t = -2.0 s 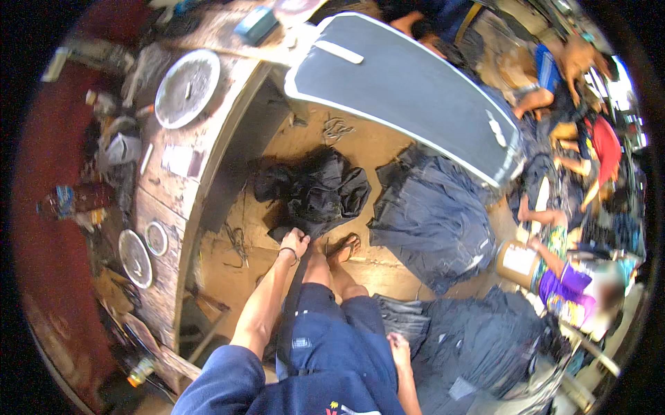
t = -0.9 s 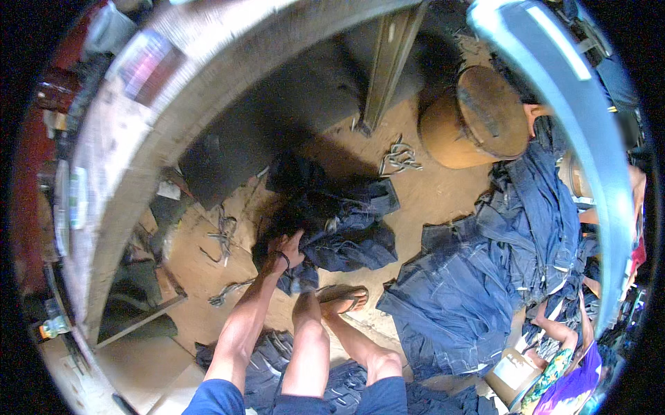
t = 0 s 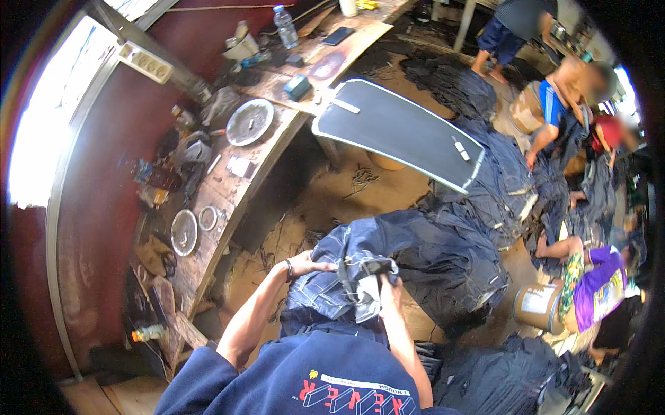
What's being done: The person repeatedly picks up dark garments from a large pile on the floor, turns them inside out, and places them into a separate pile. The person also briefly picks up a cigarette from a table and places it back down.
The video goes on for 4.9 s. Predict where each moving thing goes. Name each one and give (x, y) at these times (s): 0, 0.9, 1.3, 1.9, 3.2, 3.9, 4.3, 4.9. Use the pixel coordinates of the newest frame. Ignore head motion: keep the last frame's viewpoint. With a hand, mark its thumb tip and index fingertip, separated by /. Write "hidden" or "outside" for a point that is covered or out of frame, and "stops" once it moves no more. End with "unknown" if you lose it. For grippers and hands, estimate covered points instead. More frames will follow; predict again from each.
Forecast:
dark denim jeans: (374, 272) (343, 195) (329, 228) (350, 269) outside (340, 404) hidden hidden
bunch of dark denim jeans: (332, 275) (315, 260) (292, 262) (304, 285) (362, 290) (353, 277) (338, 253) (319, 260)
left hand: (333, 266)/(331, 256) (327, 240)/(343, 229) (319, 251)/(333, 246) (330, 267)/(339, 262) (357, 294)/(361, 280) (345, 274)/(355, 264) (346, 242)/(352, 240) (334, 245)/(337, 256)
right hand: (380, 274)/(381, 264) (361, 261)/(375, 256) (345, 254)/(339, 270) (359, 271)/(362, 269) (318, 406)/(323, 414) (314, 323)/(355, 310) (336, 283)/(349, 268) (307, 272)/(340, 258)

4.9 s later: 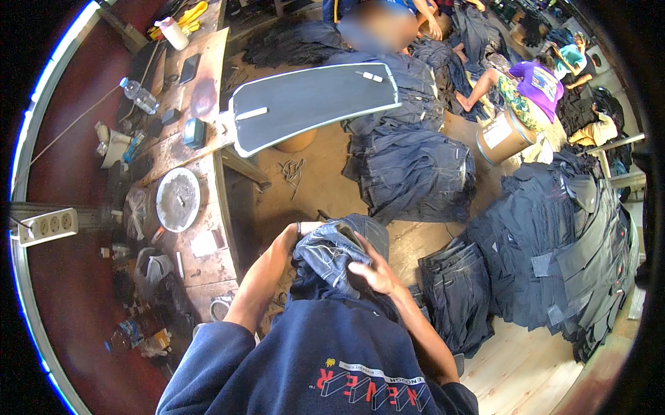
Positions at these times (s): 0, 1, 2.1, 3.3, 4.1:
bunch of dark denim jeans: (338, 254) (370, 229) (372, 219) (334, 183) (318, 178)
left hand: (337, 232)/(346, 238) (331, 225)/(333, 228) (332, 215)/(336, 206) (340, 210)/(348, 206) (320, 174)/(322, 178)
right hand: (350, 267)/(357, 234) (394, 227)/(398, 218) (434, 221)/(416, 219) (377, 196)/(383, 185) (370, 220)/(369, 206)

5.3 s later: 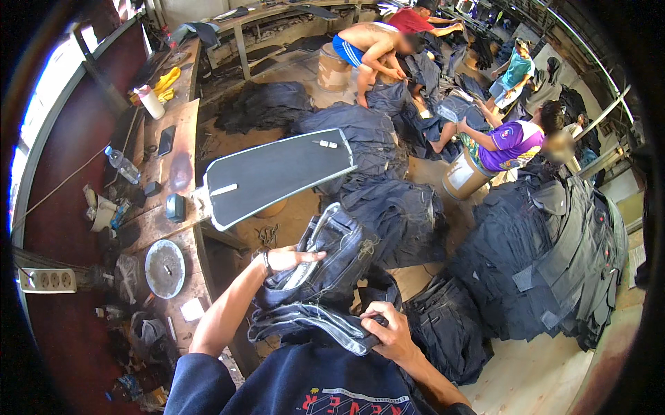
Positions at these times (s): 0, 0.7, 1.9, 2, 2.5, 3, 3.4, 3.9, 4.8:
dark denim jeans: (317, 324) (348, 319) (402, 261) (397, 262) (388, 271) (378, 281) (352, 280) (361, 278) (483, 349)
bunch of dark denim jeans: (322, 259) (289, 326) (401, 256) (392, 255) (350, 255) (346, 257) (327, 262) (327, 251) (377, 273)
left hand: (325, 258)/(320, 265) (332, 299)/(333, 278) (412, 289)/(414, 285) (405, 288)/(408, 285) (366, 283)/(371, 279) (359, 284)/(365, 283) (341, 290)/(344, 281) (331, 282)/(331, 278) (358, 264)/(355, 260)
right hand: (362, 336)/(366, 324) (389, 331)/(393, 306) (427, 282)/(449, 261) (427, 285)/(435, 268) (430, 270)/(425, 261) (396, 278)/(399, 273) (388, 278)/(390, 270) (436, 291)/(434, 288) (532, 344)/(536, 340)

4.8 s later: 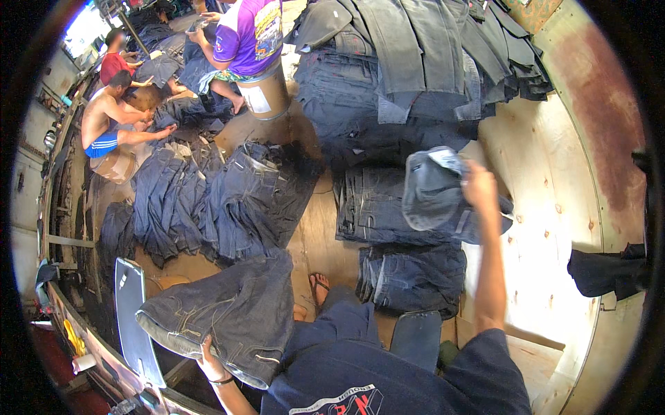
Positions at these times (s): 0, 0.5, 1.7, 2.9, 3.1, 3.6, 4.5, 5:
dark denim jeans: (442, 192) (401, 207) (401, 207) (401, 207) (401, 207) hidden hidden hidden
dark denim jeans: hidden hidden (245, 317) (487, 183) (503, 162) (414, 193) (396, 208) (396, 208)
bunch of dark denim jeans: (229, 316) (237, 317) (156, 361) (205, 331) (202, 329) (216, 336) (158, 341) (167, 336)
left hand: (204, 339)/(205, 332) (233, 330)/(228, 319) (209, 357)/(201, 341) (190, 360)/(179, 347) (190, 359)/(179, 348) (209, 351)/(199, 342) (209, 343)/(204, 333) (215, 344)/(222, 341)
right hand: (467, 173)/(467, 163) (259, 279)/(262, 258) (233, 318)/(232, 310) (543, 177)/(544, 156) (547, 145)/(545, 126) (370, 207)/(372, 200) (224, 300)/(215, 297) (226, 299)/(227, 296)

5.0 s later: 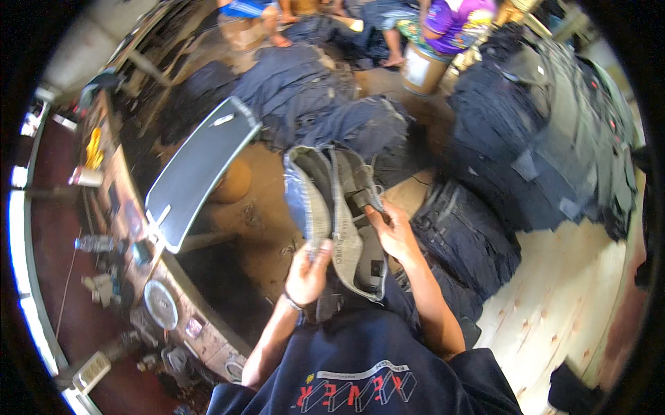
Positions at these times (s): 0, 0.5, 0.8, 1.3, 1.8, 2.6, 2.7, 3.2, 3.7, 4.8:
dark denim jeans: (359, 223) (517, 275) (532, 318) (477, 287) (477, 287) (477, 287) (477, 287) (477, 287) hidden hidden
bunch of dark denim jeans: (310, 202) (329, 231) (352, 221) (364, 211) (372, 217) (464, 225) (495, 238) (521, 223) (464, 209) (464, 209)
left hand: (326, 244)/(331, 246) (303, 214)/(304, 209) (336, 201)/(332, 198) (370, 215)/(368, 213) (358, 229)/(356, 209) (360, 238)/(358, 226) (342, 240)/(339, 233) (335, 268)/(330, 266) (337, 268)/(333, 269) (293, 283)/(295, 286)
right hand: (368, 209)/(365, 207) (542, 301)/(546, 297) (537, 337)/(540, 329) (475, 266)/(478, 261) (403, 219)/(397, 206) (516, 234)/(517, 225) (553, 248)/(557, 240) (540, 220)/(541, 216) (359, 244)/(356, 238) (337, 208)/(337, 205)

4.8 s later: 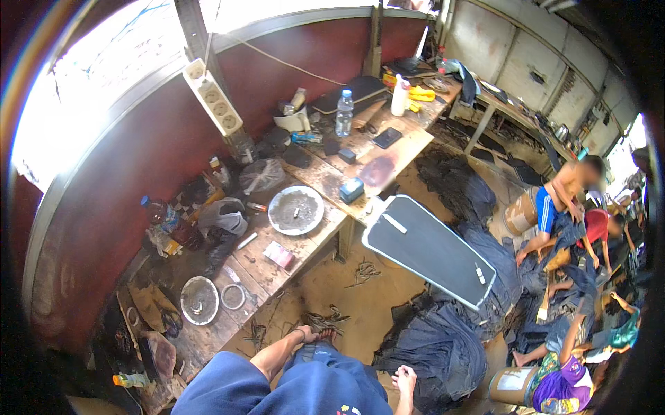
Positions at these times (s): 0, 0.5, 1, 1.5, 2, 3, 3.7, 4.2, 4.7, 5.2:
left hand: (320, 335)/(315, 334) (366, 357)/(357, 351) (394, 359)/(386, 352) (492, 319)/(498, 311) (482, 310)/(481, 297) (480, 300)/(475, 289) (485, 275)/(472, 275) (470, 278)/(463, 279) (509, 326)/(505, 326) (492, 320)/(486, 322)
right hand: (399, 368)/(401, 367) outside (410, 414)/(410, 414) (422, 394)/(420, 396) (424, 392)/(421, 394) (410, 408)/(407, 409) (486, 379)/(481, 382) (504, 363)/(501, 365) (521, 302)/(522, 303) (521, 303)/(523, 301)

